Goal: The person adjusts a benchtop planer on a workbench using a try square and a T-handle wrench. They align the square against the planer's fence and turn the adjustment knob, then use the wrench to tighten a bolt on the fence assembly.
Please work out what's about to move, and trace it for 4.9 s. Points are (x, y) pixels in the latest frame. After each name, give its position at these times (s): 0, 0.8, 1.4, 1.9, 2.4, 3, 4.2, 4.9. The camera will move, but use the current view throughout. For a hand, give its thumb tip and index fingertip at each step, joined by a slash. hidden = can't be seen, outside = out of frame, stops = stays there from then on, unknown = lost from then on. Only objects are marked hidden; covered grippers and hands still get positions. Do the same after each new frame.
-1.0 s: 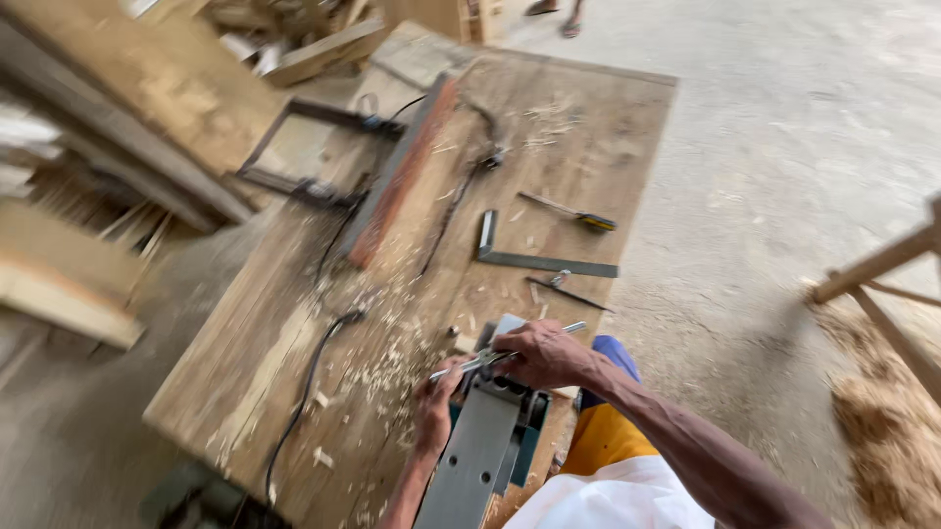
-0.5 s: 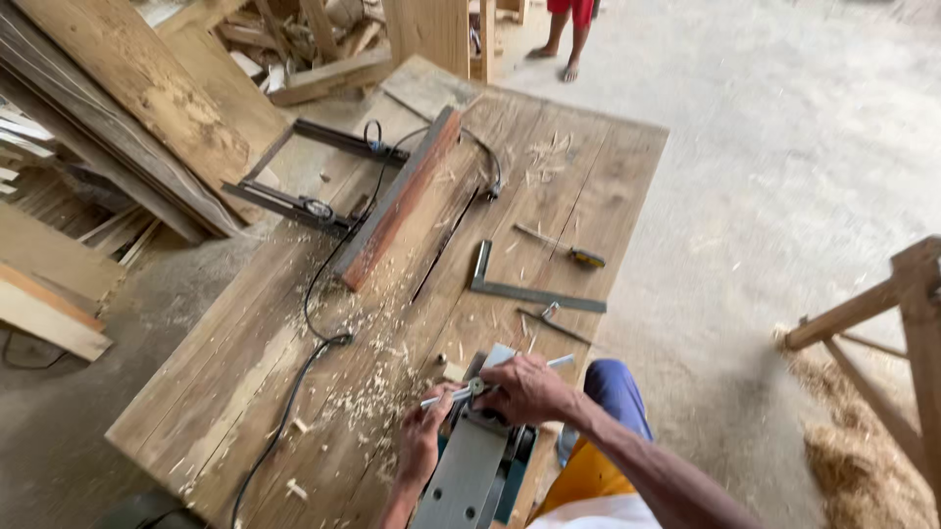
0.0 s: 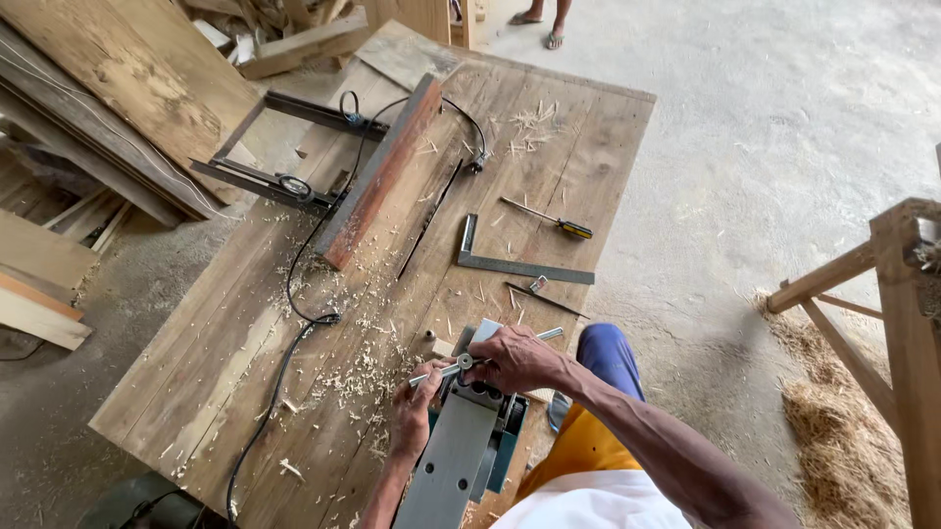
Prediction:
long silver T-handle wrench: (482, 357) (484, 357) (485, 356) (486, 357) (517, 342) (493, 364) (459, 351) (325, 401)
left hand: (435, 372)/(453, 367) (436, 368)/(454, 364) (433, 374)/(450, 365) (439, 371)/(451, 371) (440, 364)/(449, 363) (460, 372)/(453, 358) (428, 388)/(421, 358) (298, 410)/(296, 413)
right hand: (459, 376)/(486, 364) (461, 381)/(488, 366) (464, 381)/(480, 361) (468, 381)/(492, 364) (495, 347)/(512, 339) (471, 378)/(462, 362) (430, 374)/(422, 357) (524, 306)/(519, 305)

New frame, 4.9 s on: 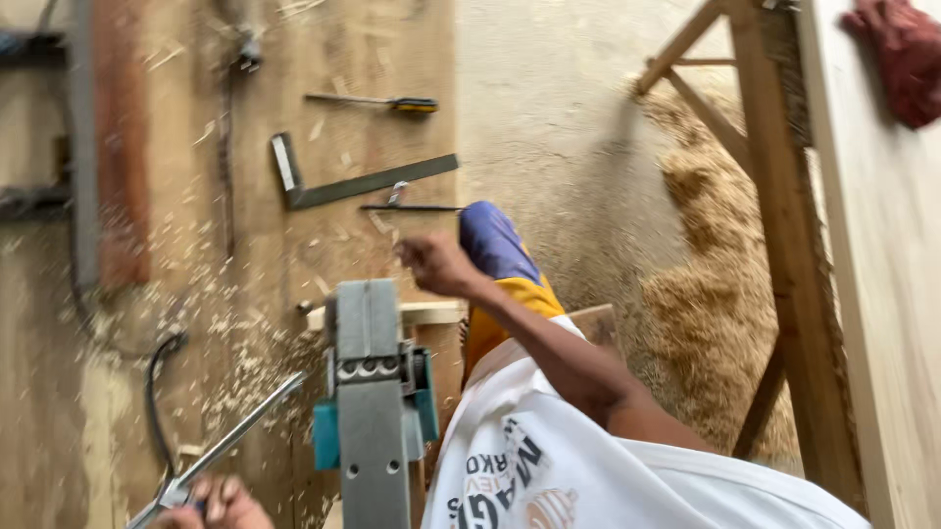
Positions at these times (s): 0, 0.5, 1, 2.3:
long silver T-handle wrench: (210, 456) (260, 380) (322, 287) (614, 114)
right hand: (386, 245)/(381, 245) (423, 277)/(432, 289) (436, 279)/(441, 283) (647, 112)/(637, 154)

